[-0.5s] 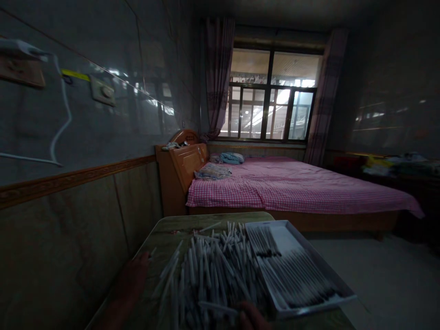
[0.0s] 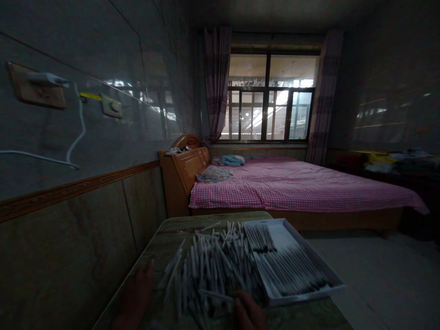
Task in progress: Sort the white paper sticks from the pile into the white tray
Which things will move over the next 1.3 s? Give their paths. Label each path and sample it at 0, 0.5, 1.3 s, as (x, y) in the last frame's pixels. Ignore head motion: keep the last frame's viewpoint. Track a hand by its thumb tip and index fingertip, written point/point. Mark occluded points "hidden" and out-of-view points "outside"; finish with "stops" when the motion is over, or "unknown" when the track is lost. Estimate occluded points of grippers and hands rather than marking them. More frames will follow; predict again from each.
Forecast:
white paper stick: (149, 266) (145, 279) hidden
left hand: (139, 281)/(151, 265) (142, 288)/(146, 286) (187, 294)/(187, 290)

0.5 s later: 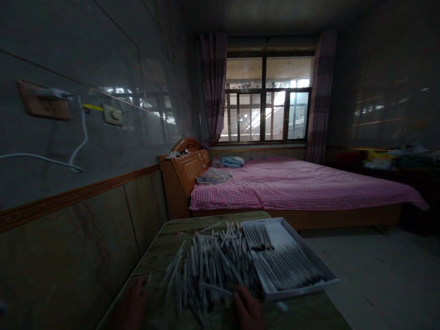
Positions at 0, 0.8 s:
left hand: (145, 287)/(149, 285) (187, 291)/(188, 288)

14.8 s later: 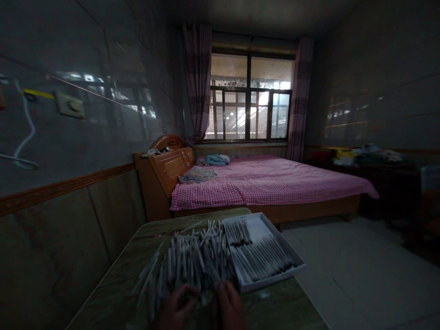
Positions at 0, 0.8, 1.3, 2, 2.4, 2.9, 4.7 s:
white paper stick: hidden hidden hidden (180, 295) (183, 297) (187, 302) (248, 231)
left hand: (196, 300)/(198, 298) (224, 253)/(233, 248) (216, 255)/(221, 256) (163, 288)/(163, 291) (172, 288)/(167, 291) (174, 287)/(168, 291) unknown
right hand: (221, 280)/(216, 297) (248, 265)/(237, 268) (239, 269)/(234, 271) (206, 308)/(197, 301) (209, 308)/(199, 300) (205, 314)/(198, 313) (251, 233)/(249, 233)

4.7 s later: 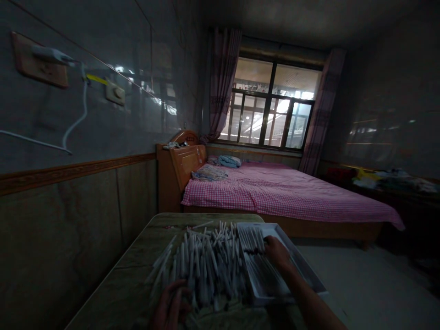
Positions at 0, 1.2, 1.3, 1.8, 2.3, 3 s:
right hand: (265, 243)/(263, 243) (209, 310)/(206, 310) (203, 314)/(202, 316) (226, 297)/(221, 299) (215, 313)/(209, 308) (224, 296)/(220, 304)

